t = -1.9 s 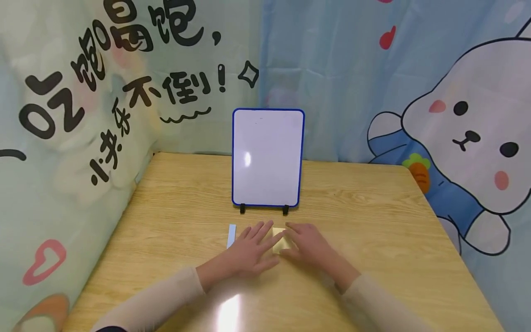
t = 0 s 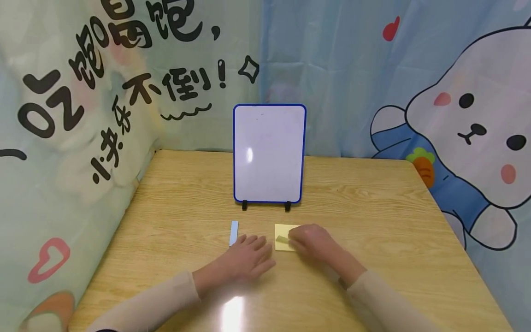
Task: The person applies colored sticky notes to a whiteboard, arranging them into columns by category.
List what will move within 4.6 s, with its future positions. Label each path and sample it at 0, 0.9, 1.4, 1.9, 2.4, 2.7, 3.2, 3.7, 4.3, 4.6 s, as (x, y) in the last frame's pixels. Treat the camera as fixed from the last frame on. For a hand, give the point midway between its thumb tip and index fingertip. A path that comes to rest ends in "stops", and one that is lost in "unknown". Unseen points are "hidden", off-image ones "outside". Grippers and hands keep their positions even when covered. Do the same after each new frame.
yellow square sticky note: (287, 233) (287, 229) (288, 226) (289, 222) (290, 220) (291, 219) (294, 216) (298, 213) (303, 206) (298, 196)
right hand: (309, 238) (307, 223) (310, 218) (311, 214) (313, 211) (315, 210) (319, 207) (323, 206) (328, 201) (323, 191)

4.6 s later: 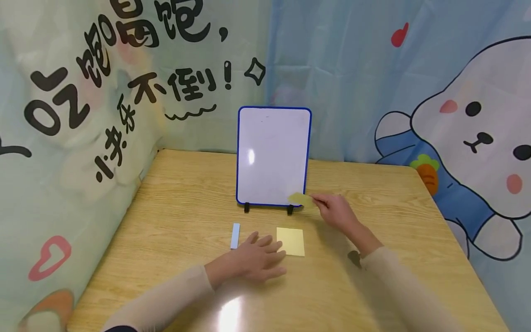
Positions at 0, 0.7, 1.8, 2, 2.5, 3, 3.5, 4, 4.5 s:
yellow square sticky note: (302, 200) (289, 160) (258, 126) (255, 128) (256, 132) (255, 135) stops
right hand: (326, 196) (314, 160) (282, 130) (280, 132) (278, 141) (276, 144) (276, 146) (266, 144) (266, 147)

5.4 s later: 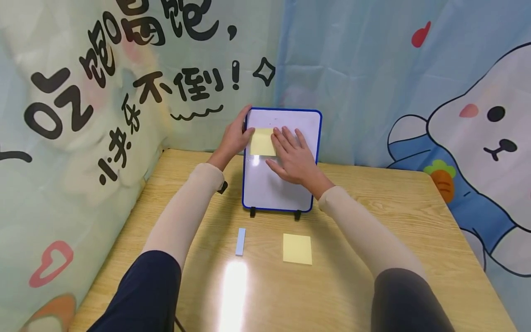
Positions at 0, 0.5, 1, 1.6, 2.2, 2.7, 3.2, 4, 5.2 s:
left hand: (271, 119) (270, 119) (270, 119) (261, 128) (244, 171) unknown
right hand: (287, 150) (276, 147) (288, 147) (319, 146) (353, 177) (353, 197) (350, 207) (351, 208) (335, 213)

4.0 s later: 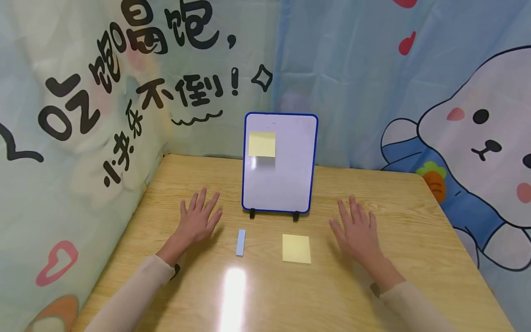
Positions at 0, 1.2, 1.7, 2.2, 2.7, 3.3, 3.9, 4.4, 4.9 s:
right hand: (347, 207) (331, 213) (315, 227) (307, 239) (309, 247) (315, 254) (317, 252) (314, 243) (314, 235)

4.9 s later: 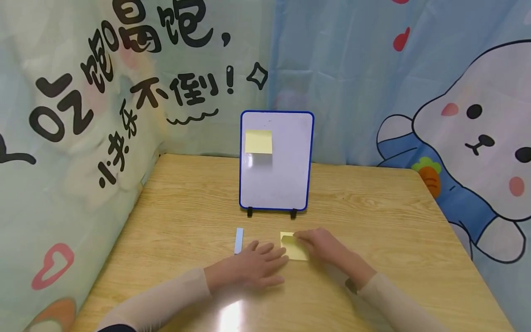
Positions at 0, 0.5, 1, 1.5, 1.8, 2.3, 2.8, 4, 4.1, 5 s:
yellow square sticky note: (292, 236) (294, 236) (294, 233) (295, 233) (295, 232) (295, 231) (296, 228) (301, 224) (303, 223) (315, 211)
right hand: (312, 233) (317, 228) (317, 224) (317, 222) (316, 221) (317, 219) (318, 218) (326, 216) (326, 216) (339, 208)

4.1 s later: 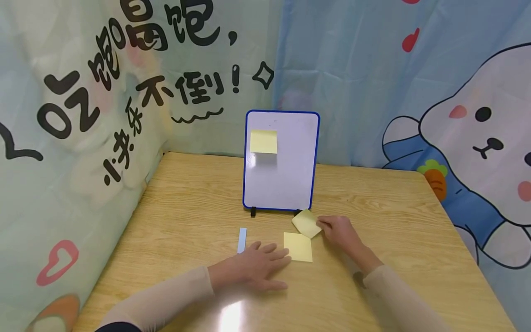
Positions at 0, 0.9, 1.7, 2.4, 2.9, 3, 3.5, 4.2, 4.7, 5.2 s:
yellow square sticky note: (307, 224) (320, 212) (314, 200) (295, 174) (279, 163) (276, 163) (265, 164) (263, 168) (263, 170) (262, 173)
right hand: (331, 217) (343, 210) (338, 199) (321, 176) (306, 166) (302, 166) (291, 165) (290, 171) (286, 175) (285, 179)

